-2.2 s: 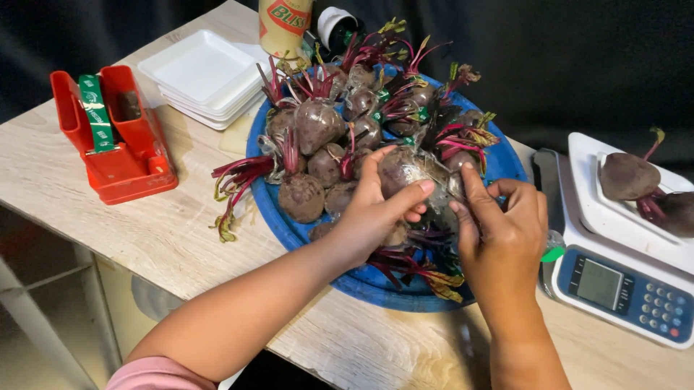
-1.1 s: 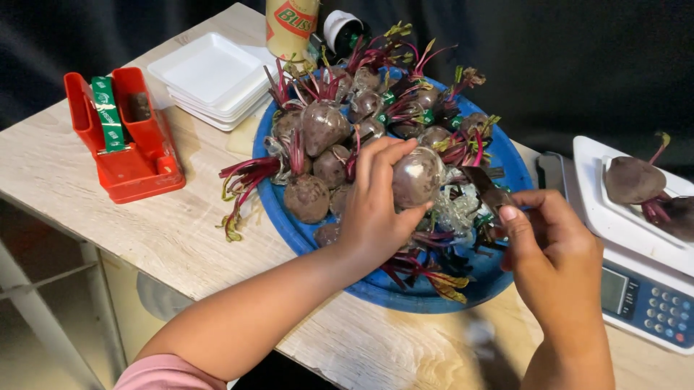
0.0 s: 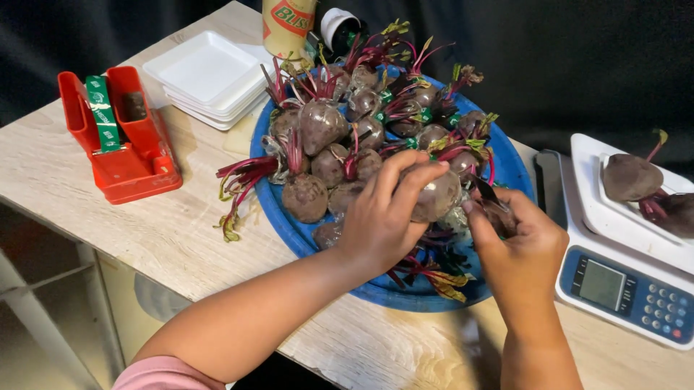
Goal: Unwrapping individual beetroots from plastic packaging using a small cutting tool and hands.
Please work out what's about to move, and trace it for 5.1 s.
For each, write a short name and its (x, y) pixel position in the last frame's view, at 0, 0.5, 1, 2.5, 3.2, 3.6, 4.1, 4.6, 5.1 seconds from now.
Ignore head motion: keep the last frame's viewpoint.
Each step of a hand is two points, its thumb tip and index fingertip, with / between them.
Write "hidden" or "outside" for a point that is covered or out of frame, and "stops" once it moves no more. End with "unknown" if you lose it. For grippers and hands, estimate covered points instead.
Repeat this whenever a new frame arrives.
plastic-wrapped beetroot: (435, 195) (427, 187) (447, 213) (426, 191) (429, 197) (426, 199) (431, 214) (429, 202) (423, 179)
green and clear utility knife: (499, 217) (499, 217) (563, 205) (498, 209) (510, 214) (516, 218) (514, 220) (510, 215) (537, 208)
left hand: (420, 215)/(441, 170) (433, 215)/(426, 152) (430, 240)/(462, 187) (435, 189)/(420, 165) (430, 182)/(431, 186) (426, 179)/(435, 193) (432, 191)/(435, 205) (436, 190)/(428, 182) (441, 208)/(410, 146)
right hand: (470, 206)/(478, 197) (473, 209)/(476, 209) (533, 203)/(535, 202) (491, 206)/(493, 206) (490, 207)/(499, 204) (487, 209)/(526, 191) (482, 212)/(521, 193) (479, 208)/(520, 191) (536, 204)/(544, 204)

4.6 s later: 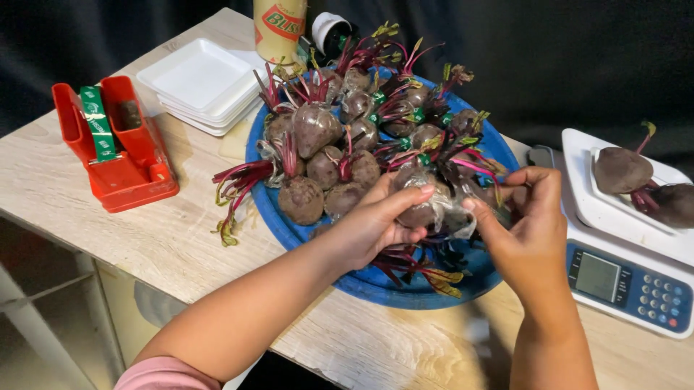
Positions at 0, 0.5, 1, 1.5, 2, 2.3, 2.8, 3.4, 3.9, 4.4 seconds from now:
plastic-wrapped beetroot: (422, 200) (415, 178) (415, 198) (416, 203) (415, 204) (376, 173) (405, 195) (412, 200) (410, 200) (398, 203)
green and clear utility knife: (501, 210) (528, 203) (555, 206) (498, 221) (488, 221) (486, 220) (478, 228) (476, 228) (478, 228) (469, 242)
left hand: (428, 188)/(420, 181) (433, 205)/(401, 146) (405, 173)/(433, 193) (401, 166)/(436, 206) (401, 163)/(427, 205) (369, 156)/(407, 188) (394, 156)/(430, 212) (404, 160)/(418, 198) (405, 156)/(418, 197) (396, 160)/(407, 194)
right hand: (471, 205)/(510, 187) (526, 199)/(534, 199) (553, 181)/(543, 181) (503, 198)/(484, 195) (464, 207)/(465, 208) (462, 206)/(461, 211) (463, 203)/(455, 206) (467, 193)/(465, 202) (468, 190)/(466, 206) (450, 192)/(455, 196)

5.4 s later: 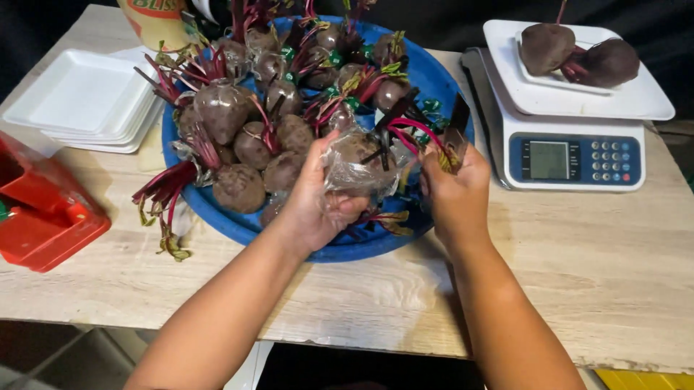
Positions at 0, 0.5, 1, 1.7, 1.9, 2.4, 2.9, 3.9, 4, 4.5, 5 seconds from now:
plastic-wrapped beetroot: (359, 163) (360, 147) (357, 157) (354, 155) (352, 154) (351, 154) (353, 155) (358, 157) (357, 158) (370, 163) (364, 156)
green and clear utility knife: (452, 152) (500, 147) (423, 177) (423, 175) (423, 175) (423, 175) (423, 175) (431, 174) (428, 176) (423, 174) (423, 168)
left hand: (337, 121)/(361, 167) (355, 146)/(350, 121) (349, 146)/(345, 125) (374, 163)/(342, 123) (371, 160)/(338, 121) (371, 160)/(337, 122) (373, 163)/(339, 122) (374, 159)/(341, 124) (377, 162)/(340, 125) (398, 185)/(358, 131) (340, 135)/(352, 135)
right hand: (427, 147)/(426, 158) (520, 137)/(510, 130) (410, 175)/(419, 162) (409, 173)/(422, 162) (407, 173)/(420, 162) (406, 174)/(421, 163) (406, 173)/(420, 163) (412, 174)/(433, 159) (409, 177)/(427, 160) (405, 173)/(411, 140) (407, 167)/(410, 139)

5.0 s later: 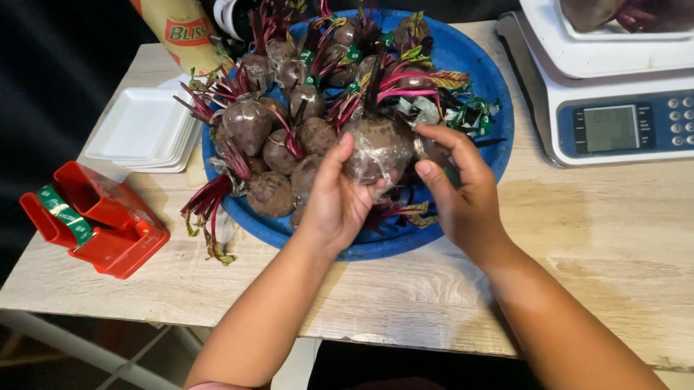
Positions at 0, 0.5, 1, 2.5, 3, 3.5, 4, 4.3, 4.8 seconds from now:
plastic-wrapped beetroot: (378, 151) (359, 149) (370, 158) (374, 159) (376, 158) (374, 159) (370, 154) stops
green and clear utility knife: (438, 157) (487, 138) (437, 175) (440, 170) (441, 169) (437, 167) (465, 153) (449, 167) (434, 170)
left hand: (350, 133)/(365, 131) (315, 126)/(357, 125) (347, 140)/(353, 128) (399, 174)/(357, 125) (399, 175)/(366, 126) (403, 178)/(358, 128) (399, 175)/(353, 123) (397, 173)/(354, 121) (394, 171)/(352, 126)
right hand: (420, 158)/(422, 128) (484, 122)/(492, 104) (430, 181)/(429, 155) (422, 165)/(423, 152) (425, 165)/(425, 153) (420, 167)/(425, 152) (449, 145)/(449, 136) (430, 161)/(431, 150) (419, 166)/(427, 157)

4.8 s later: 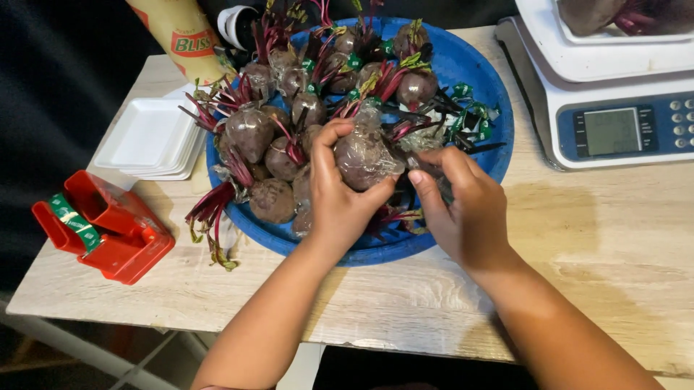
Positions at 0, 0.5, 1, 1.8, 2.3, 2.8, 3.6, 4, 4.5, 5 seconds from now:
plastic-wrapped beetroot: (367, 159) (370, 160) (375, 161) (366, 157) (374, 165) (364, 157) (367, 161) (379, 169) (378, 168) (378, 174)
green and clear utility knife: (432, 173) (429, 172) (431, 164) (442, 171) (438, 172) (471, 153) (438, 173) (447, 161) (441, 169) (450, 171)
left hand: (392, 175)/(350, 132) (396, 179)/(352, 134) (389, 180)/(366, 136) (380, 161)/(349, 128) (371, 155)/(362, 134) (383, 164)/(348, 126) (370, 156)/(354, 130) (368, 155)/(374, 143) (362, 147)/(378, 154) (366, 147)/(374, 160)
right hand: (417, 170)/(424, 161) (414, 172)/(423, 164) (418, 166)/(433, 157) (424, 168)/(430, 154) (418, 168)/(424, 156) (454, 145)/(452, 137) (419, 171)/(425, 157) (428, 159)/(438, 147) (421, 164)/(427, 155) (420, 169)/(424, 156)

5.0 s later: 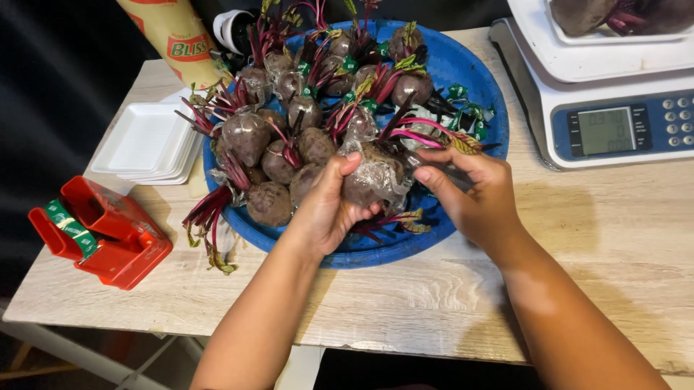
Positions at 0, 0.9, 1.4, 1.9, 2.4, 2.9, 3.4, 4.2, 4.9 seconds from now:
plastic-wrapped beetroot: (373, 175) (380, 176) (376, 168) (371, 165) (372, 165) (370, 167) (359, 170) (365, 172) (367, 173)
green and clear utility knife: (445, 171) (443, 161) (455, 166) (446, 157) (446, 153) (451, 157) (437, 169) (439, 169) (447, 168)
left hand: (361, 149)/(369, 161) (367, 152)/(384, 167) (353, 140)/(373, 158) (335, 133)/(382, 162) (343, 136)/(362, 144) (339, 136)/(378, 164) (331, 136)/(382, 167) (337, 136)/(378, 167) (339, 136)/(364, 160)
right hand: (415, 170)/(419, 157) (421, 159)/(430, 146) (428, 163)/(427, 152) (441, 150)/(429, 150) (444, 145)/(432, 153) (435, 149)/(428, 145) (431, 160)/(418, 164) (425, 163)/(422, 154) (438, 156)/(424, 170)

